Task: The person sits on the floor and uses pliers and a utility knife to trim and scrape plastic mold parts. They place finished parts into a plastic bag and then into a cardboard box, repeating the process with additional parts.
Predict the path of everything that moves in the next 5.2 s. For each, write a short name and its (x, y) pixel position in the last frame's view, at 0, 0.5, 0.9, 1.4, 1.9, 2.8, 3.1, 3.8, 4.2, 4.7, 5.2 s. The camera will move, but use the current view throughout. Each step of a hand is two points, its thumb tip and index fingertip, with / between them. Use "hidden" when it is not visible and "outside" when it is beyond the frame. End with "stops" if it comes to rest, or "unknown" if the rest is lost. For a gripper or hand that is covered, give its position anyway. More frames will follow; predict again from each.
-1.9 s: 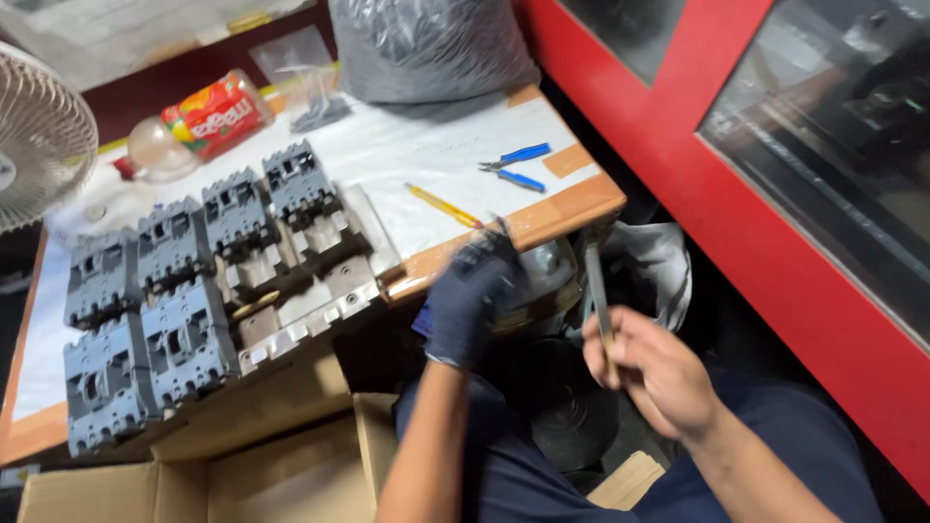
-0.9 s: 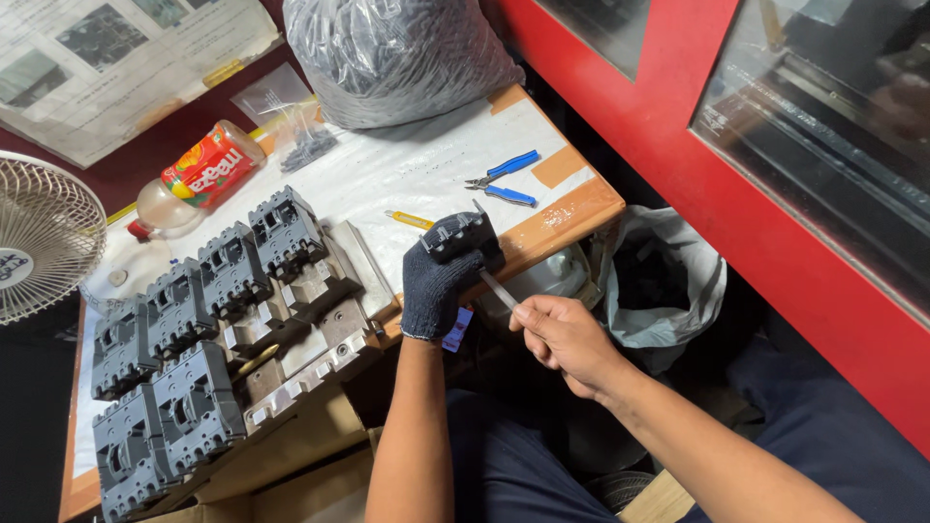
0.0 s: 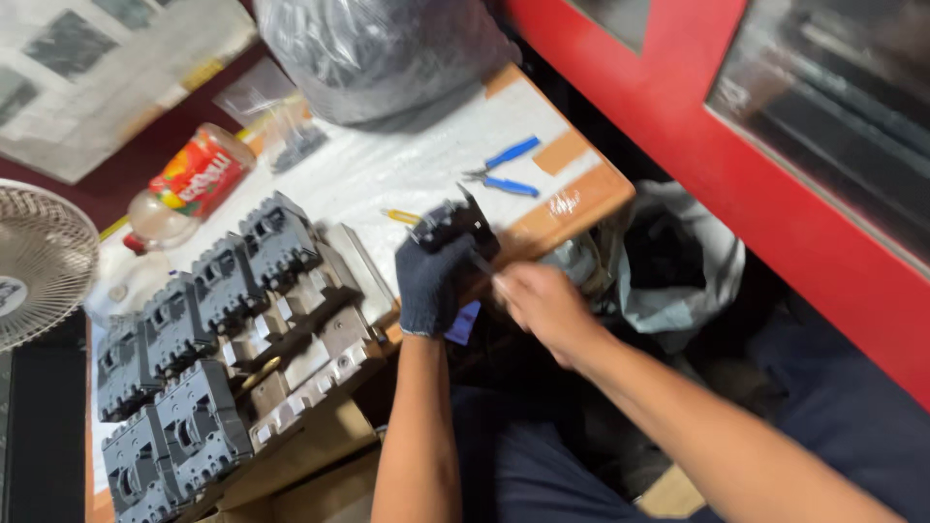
flat metal file: (490, 272) (487, 277) (633, 295) (653, 444) (533, 322) (486, 252) (502, 260) (539, 280) (560, 291) (467, 250) hidden
gray molded plastic housing: (455, 230) (455, 236) (505, 307) (609, 422) (457, 241) (446, 221) (447, 219) (453, 224) (417, 277) (435, 324) hidden
left hand: (466, 240)/(465, 217) (471, 250)/(464, 214) (515, 321)/(514, 278) (640, 458)/(614, 365) (459, 250)/(463, 223) (462, 236)/(453, 205) (461, 233)/(454, 204) (469, 236)/(461, 202) (422, 283)/(427, 262) (456, 349)/(411, 307) (456, 299)/(451, 285)
right hand: (495, 277)/(495, 298) (495, 281)/(499, 301) (621, 302)/(608, 315) (631, 390)/(619, 378) (544, 319)/(541, 344) (490, 273)/(491, 284) (486, 267)/(484, 279) (491, 262)/(491, 279) (570, 295)/(571, 305) (573, 297)/(572, 285) (896, 440)/(900, 435)

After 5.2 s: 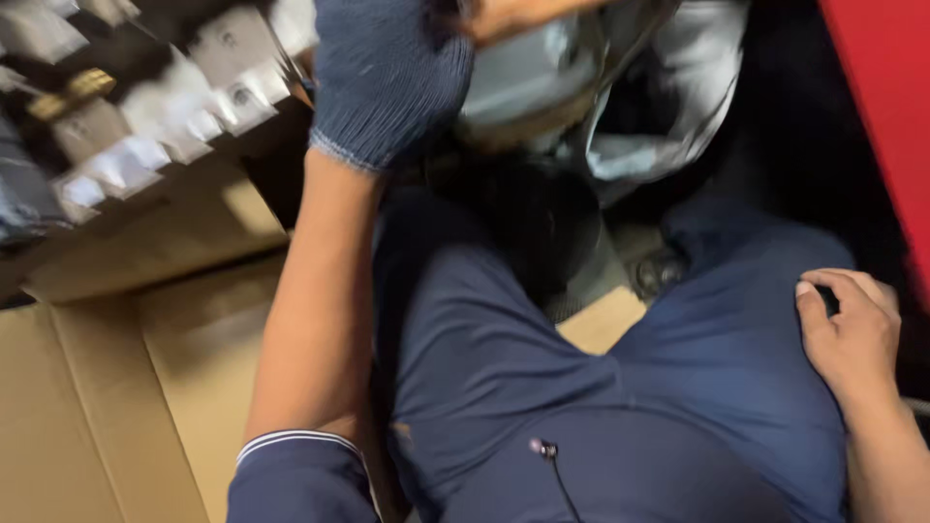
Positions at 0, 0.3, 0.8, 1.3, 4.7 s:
left hand: (451, 33)/(447, 6) (401, 135)/(396, 118) (371, 86)/(366, 85) (389, 129)/(385, 130) (571, 190)/(548, 139)
right hand: (808, 288)/(811, 284) (803, 276)/(807, 278) (822, 286)/(810, 300) (828, 291)/(822, 302) outside

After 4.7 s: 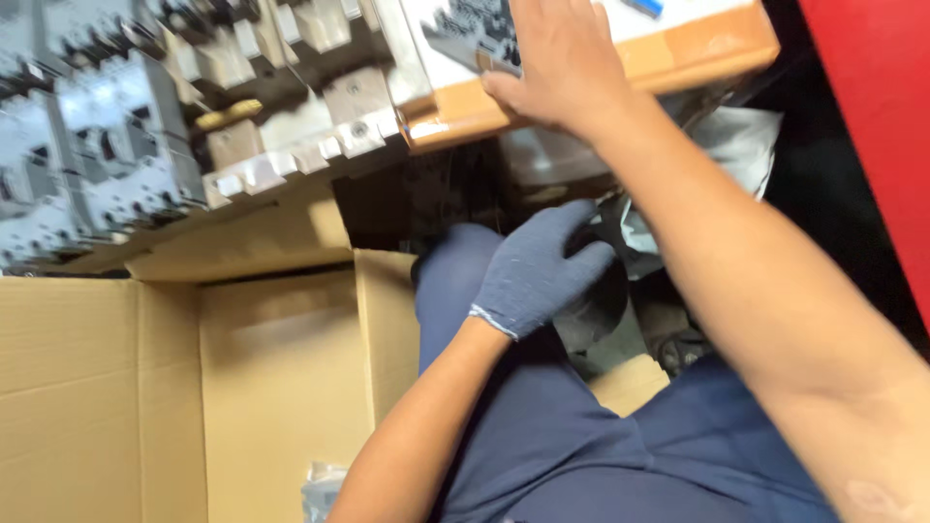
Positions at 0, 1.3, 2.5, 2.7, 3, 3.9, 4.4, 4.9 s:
yellow utility knife: hidden (584, 26) (677, 359) (677, 359) (662, 353) (622, 372) (574, 431) (612, 381)
gray molded plastic housing: (477, 32) (509, 226) (597, 295) (595, 296) (590, 297) (594, 296) (577, 286) (579, 280)
left hand: (605, 249)/(588, 203) (473, 197)/(527, 187) (557, 249)/(608, 249) (558, 250)/(611, 253) (548, 251)/(596, 248) (557, 249)/(611, 244) (550, 245)/(586, 237) (553, 263)/(578, 210)
right hand: (488, 73)/outside (589, 92)/(581, 71) (689, 381)/(691, 349) (688, 380)/(687, 348) (673, 377)/(673, 350) (639, 392)/(628, 366) (592, 444)/(578, 437) (610, 399)/(612, 379)

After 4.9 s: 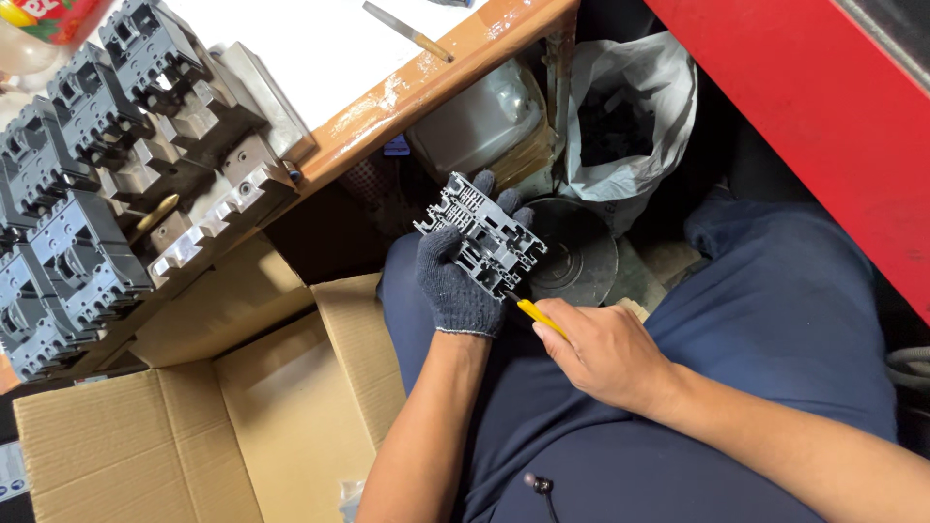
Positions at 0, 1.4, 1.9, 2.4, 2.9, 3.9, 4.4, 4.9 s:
yellow utility knife: (539, 315) (583, 266) (624, 223) (570, 303) (548, 317) (533, 325) (527, 326) (524, 321)
gray molded plastic housing: (484, 237) (499, 253) (583, 308) (502, 245) (508, 255) (502, 255) (496, 252) (481, 249)
left hand: (450, 229)/(465, 177) (445, 250)/(477, 182) (559, 277)/(601, 257) (459, 210)/(504, 183) (472, 228)/(500, 191) (465, 242)/(497, 187) (468, 242)/(488, 192) (465, 238)/(455, 184)
right hand: (541, 332)/(540, 313) (553, 289)/(561, 251) (589, 269)/(584, 225) (579, 304)/(575, 298) (554, 332)/(566, 333) (539, 333)/(535, 325) (534, 334)/(524, 328) (532, 331)/(523, 321)

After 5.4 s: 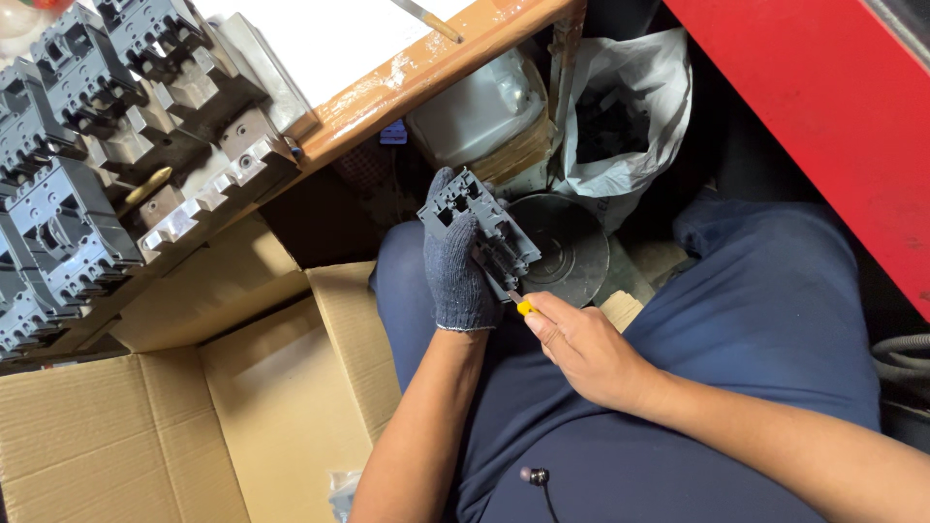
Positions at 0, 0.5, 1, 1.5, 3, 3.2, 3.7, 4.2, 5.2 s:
yellow utility knife: (525, 308) (535, 288) (553, 293) (557, 291) (553, 292) (555, 289) (550, 284) (600, 275) (670, 205)
gray molded plastic housing: (481, 234) (486, 225) (488, 231) (487, 233) (485, 234) (485, 235) (481, 234) (480, 239) (455, 191)
left hand: (468, 216)/(450, 173) (462, 216)/(454, 165) (457, 219)/(471, 168) (457, 220)/(470, 168) (457, 223)/(492, 185) (457, 224)/(493, 188) (455, 226)/(487, 189) (436, 234)/(458, 156) (488, 200)/(428, 127)
right hand: (530, 319)/(528, 325) (541, 298)/(530, 294) (559, 299)/(551, 285) (560, 301)/(550, 278) (559, 303)/(550, 278) (559, 299)/(550, 276) (559, 295)/(552, 272) (584, 282)/(575, 263) (649, 226)/(645, 200)

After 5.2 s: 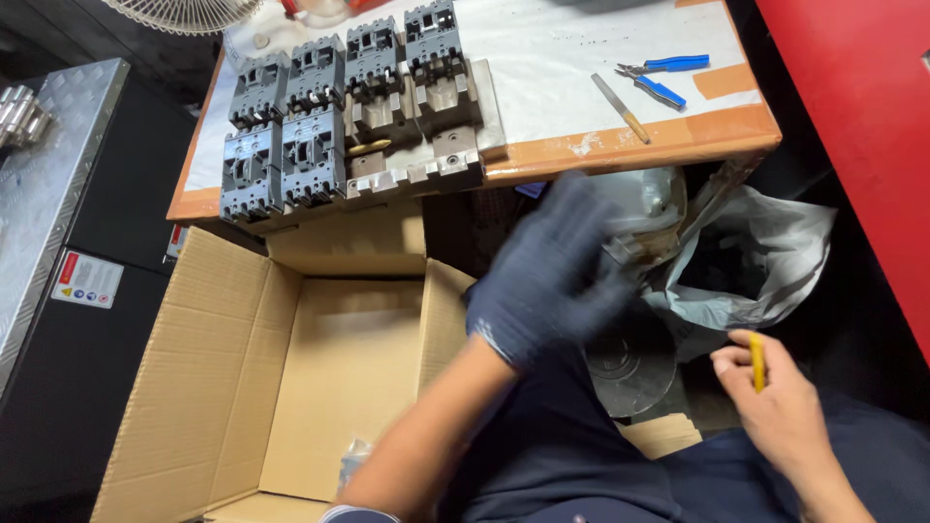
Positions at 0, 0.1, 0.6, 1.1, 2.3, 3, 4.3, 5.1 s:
yellow utility knife: (757, 362) (741, 369) (720, 379) (766, 387) (744, 354) (589, 99) stops
gray molded plastic housing: (596, 254) (509, 186) (394, 158) (370, 139) stops
gray molded plastic housing: (433, 35) (433, 35) (433, 35) (433, 35) (559, 95) hidden (624, 238) (649, 335)
small clear plastic bag: hidden hidden hidden hidden hidden hidden (718, 336) (689, 359)
left hand: (614, 274)/(599, 199) (534, 181)/(497, 111) (400, 97)/(368, 93) (386, 66)/(308, 9) (521, 151)/(559, 123) (728, 408)/(737, 402) (615, 242)/(646, 230) (621, 315)/(642, 293)
right hand: (731, 368)/(736, 344) (732, 386)/(734, 353) (715, 395)/(709, 365) (764, 405)/(758, 377) (745, 359)/(733, 339) (674, 203)/(667, 200) (757, 335)/(738, 335) (716, 366)/(698, 366)

